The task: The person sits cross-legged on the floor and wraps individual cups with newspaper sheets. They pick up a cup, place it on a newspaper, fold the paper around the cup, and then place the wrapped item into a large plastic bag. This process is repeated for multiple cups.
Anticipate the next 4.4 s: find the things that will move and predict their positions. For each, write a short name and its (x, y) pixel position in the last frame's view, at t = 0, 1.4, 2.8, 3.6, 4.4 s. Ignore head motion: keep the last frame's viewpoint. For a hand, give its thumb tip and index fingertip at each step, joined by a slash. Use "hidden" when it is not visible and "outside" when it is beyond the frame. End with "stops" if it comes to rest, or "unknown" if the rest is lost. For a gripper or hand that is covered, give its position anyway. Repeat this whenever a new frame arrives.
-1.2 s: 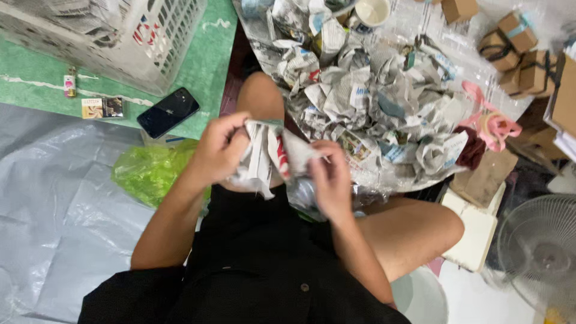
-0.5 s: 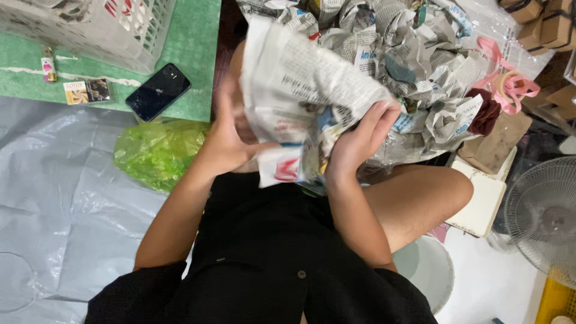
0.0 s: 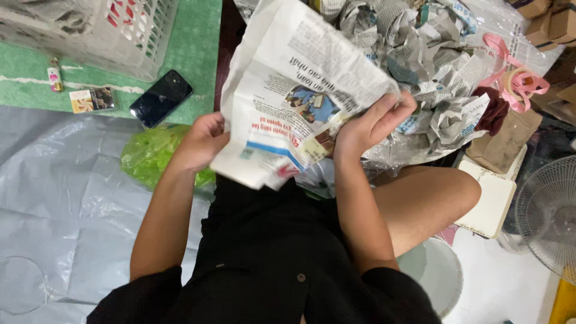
newspaper sheet: (297, 95) (226, 108) (266, 115) (263, 122) (250, 122)
white ceramic cup: hidden hidden outside (254, 96) (253, 95)
left hand: (233, 125)/(239, 117) (266, 137)/(258, 105) (301, 153)/(305, 135) (202, 108)/(202, 103) (175, 128)/(176, 122)
right hand: (392, 97)/(393, 92) (313, 158)/(319, 140) outside (276, 88)/(274, 72) (271, 85)/(266, 69)

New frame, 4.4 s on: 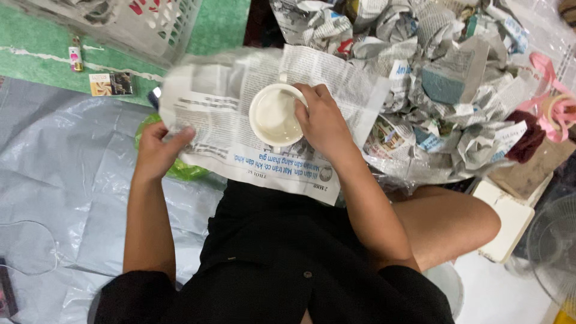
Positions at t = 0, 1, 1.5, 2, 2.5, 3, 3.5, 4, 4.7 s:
newspaper sheet: (270, 135) (281, 104) (281, 105) (280, 97) (283, 99) (289, 102) (277, 116) (282, 114) hidden
white ceramic cup: (277, 115) (292, 106) (291, 103) hidden hidden hidden hidden hidden hidden
left hand: (195, 132)/(196, 126) (291, 144)/(284, 130) (284, 141)/(284, 125) (239, 138)/(242, 125) (260, 88)/(271, 75) (285, 129)/(285, 95) (277, 127)/(278, 101) (263, 127)/(267, 92) (330, 151)/(338, 130)
right hand: (296, 102)/(293, 85) (285, 178)/(311, 147) (303, 165)/(301, 158) (262, 166)/(272, 130) (259, 173)/(270, 133) (321, 82)/(308, 82) (282, 157)/(279, 114) (298, 143)/(295, 132) unknown

